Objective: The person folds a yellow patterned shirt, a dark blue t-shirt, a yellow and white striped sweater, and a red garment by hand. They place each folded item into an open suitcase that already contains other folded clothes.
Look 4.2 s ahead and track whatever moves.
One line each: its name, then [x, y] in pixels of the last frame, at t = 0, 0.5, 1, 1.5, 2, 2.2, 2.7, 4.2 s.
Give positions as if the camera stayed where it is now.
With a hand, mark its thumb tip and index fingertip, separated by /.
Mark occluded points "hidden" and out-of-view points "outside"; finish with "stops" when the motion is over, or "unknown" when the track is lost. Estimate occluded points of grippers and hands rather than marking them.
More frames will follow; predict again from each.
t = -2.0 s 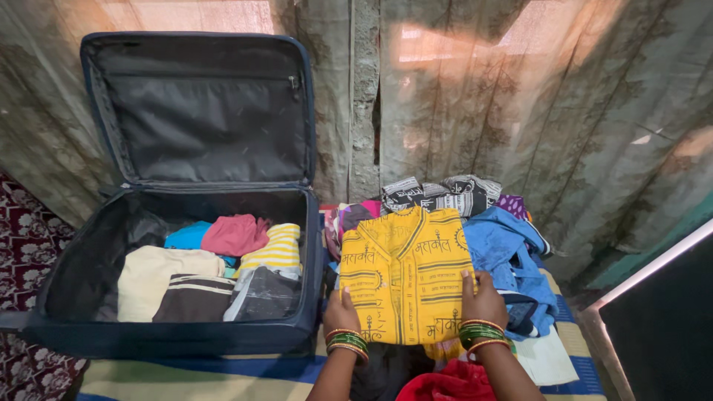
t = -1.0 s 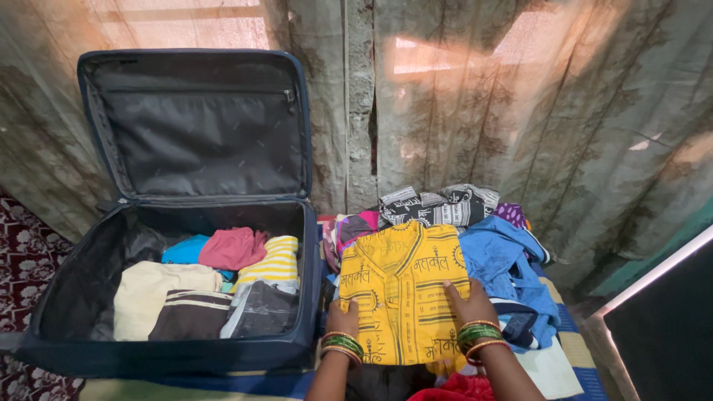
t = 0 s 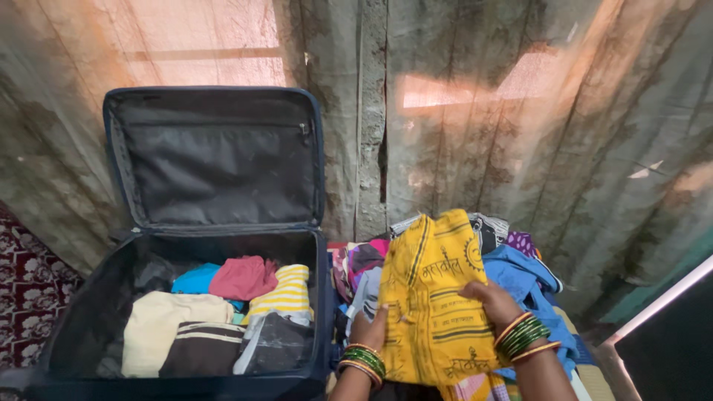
yellow patterned shirt: [432, 299] [361, 269] [361, 299] [374, 297] [377, 297] [381, 299] [376, 299] [369, 289]
left hand: [385, 306]/[361, 312] [330, 254]/[365, 238] [353, 271]/[376, 258] [345, 262]/[381, 262] [360, 268]/[379, 261] [352, 268]/[369, 258] [362, 266]/[380, 261] [310, 254]/[332, 243]
right hand: [464, 289]/[452, 284] [383, 320]/[363, 277] [370, 262]/[380, 248] [375, 278]/[368, 261] [389, 281]/[376, 282] [403, 275]/[387, 281] [380, 271]/[364, 266] [391, 290]/[378, 257]

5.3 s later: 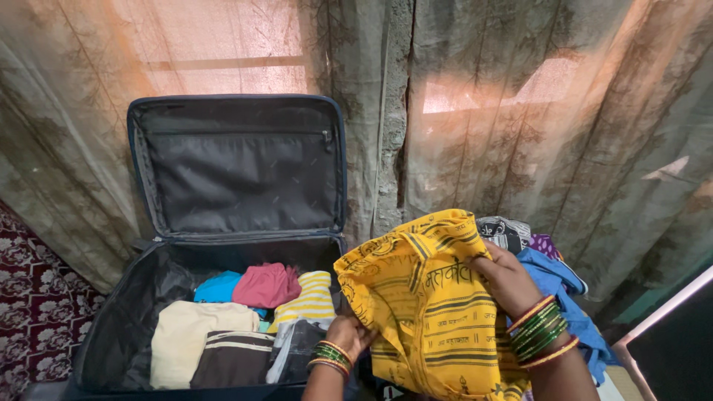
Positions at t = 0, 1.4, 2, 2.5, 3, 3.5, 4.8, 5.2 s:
yellow patterned shirt: [429, 303] [441, 327] [445, 322] [439, 321] [436, 325] [448, 327] [288, 295] [285, 313]
left hand: [361, 315]/[368, 304] [399, 302]/[397, 301] [406, 315]/[395, 308] [383, 336]/[383, 355] [383, 332]/[379, 341] [403, 318]/[405, 316] [244, 290]/[246, 286] [246, 303]/[247, 303]
right hand: [467, 261]/[454, 246] [492, 292]/[487, 281] [487, 297]/[491, 274] [499, 308]/[513, 310] [494, 309]/[500, 319] [485, 307]/[483, 309] [331, 282]/[334, 281] [327, 297]/[337, 293]

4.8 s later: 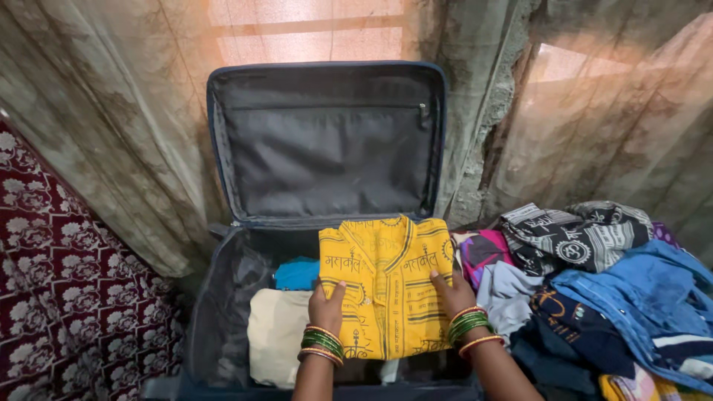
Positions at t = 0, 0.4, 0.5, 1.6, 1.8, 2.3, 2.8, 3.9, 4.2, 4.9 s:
yellow patterned shirt: [387, 286] [374, 302] stops
dark blue t-shirt with orange lettering: [585, 332] [585, 332] [585, 332] [585, 332] [585, 332] [585, 332] [585, 332] [560, 328] [560, 326] [590, 342]
left hand: [343, 282]/[341, 276] [335, 292]/[333, 292] [333, 288]/[332, 289] [370, 370]/[357, 302] [370, 369]/[356, 301] [364, 304]/[355, 293] [353, 287]/[369, 276] [526, 277]/[533, 280] [525, 289]/[529, 291] [611, 312]/[576, 289]
right hand: [434, 274]/[433, 271] [420, 286]/[427, 282] [419, 289]/[428, 281] [390, 359]/[402, 303] [389, 358]/[400, 303] [406, 306]/[410, 294] [483, 289]/[461, 283] [585, 330]/[581, 309] [590, 325]/[593, 317] [592, 277]/[584, 280]

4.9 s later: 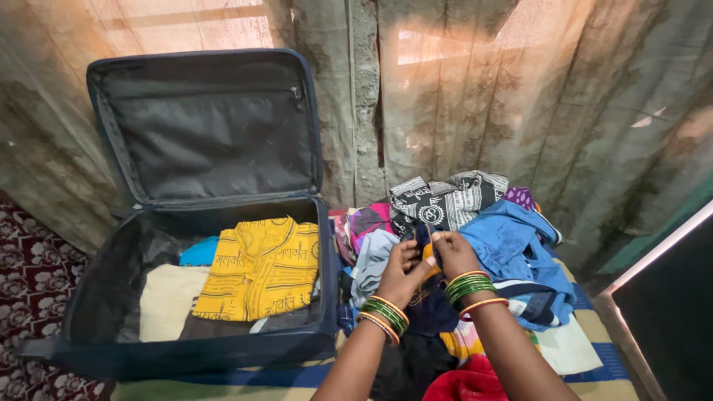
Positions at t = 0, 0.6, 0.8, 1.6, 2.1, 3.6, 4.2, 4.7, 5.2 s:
dark blue t-shirt with orange lettering: [429, 292] [411, 274] [407, 265] [415, 240] [421, 241] [384, 263] [379, 252] stops
left hand: [430, 262]/[415, 246] [396, 237]/[401, 227] [391, 219]/[398, 208] [390, 239]/[386, 220] [392, 250]/[398, 231] [325, 189]/[322, 187] [320, 191]/[314, 188] [323, 191]/[326, 176] [320, 191]/[329, 179]
right hand: [435, 236]/[436, 240] [439, 216]/[436, 218] [431, 217]/[433, 210] [424, 222]/[424, 212] [443, 209]/[437, 198] [457, 199]/[447, 198] [467, 202]/[467, 196] [459, 198]/[452, 183] [454, 210]/[463, 189]

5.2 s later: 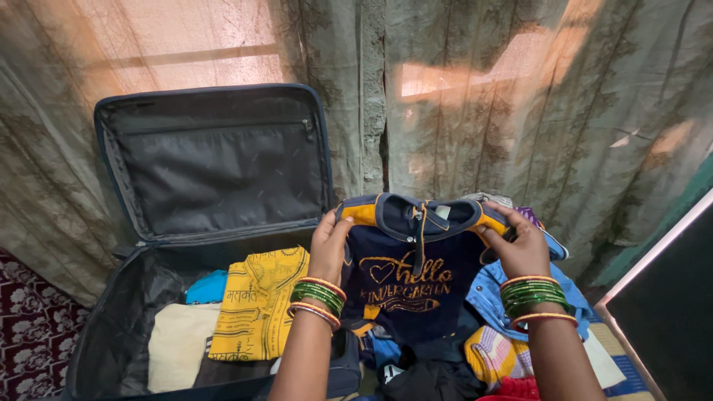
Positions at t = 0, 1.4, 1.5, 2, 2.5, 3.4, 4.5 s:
dark blue t-shirt with orange lettering: [412, 278] [425, 309] [425, 312] [420, 301] [417, 288] [388, 263] [406, 279]
left hand: [349, 217]/[356, 206] [375, 229]/[391, 219] [395, 228]/[407, 217] [386, 214]/[418, 231] [419, 226]/[425, 218] [369, 189]/[373, 196] [398, 245]/[392, 249]
right hand: [480, 229]/[485, 208] [444, 255]/[423, 254] [439, 255]/[417, 250] [421, 243]/[416, 234] [415, 218]/[414, 205] [401, 233]/[399, 212] [398, 233]/[390, 224]

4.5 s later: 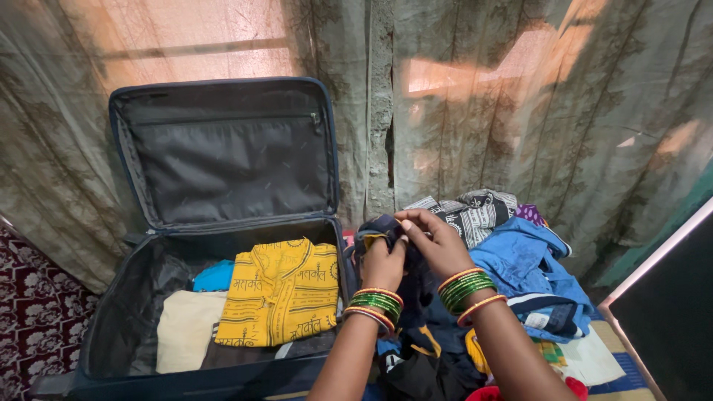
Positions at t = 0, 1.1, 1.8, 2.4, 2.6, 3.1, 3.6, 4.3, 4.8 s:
left hand: [403, 239]/[396, 243] [379, 226]/[381, 225] [364, 244]/[379, 249] [387, 241]/[394, 241] [381, 235]/[386, 242] [380, 239]/[377, 238] [392, 259]/[388, 230] [385, 251]/[376, 241] [404, 264]/[396, 243]
right hand: [403, 227]/[396, 218] [413, 258]/[415, 236] [408, 251]/[408, 234] [412, 244]/[414, 245] [425, 236]/[432, 231] [437, 231]/[440, 216] [439, 246]/[430, 224] [424, 248]/[427, 237] [416, 249]/[414, 239]

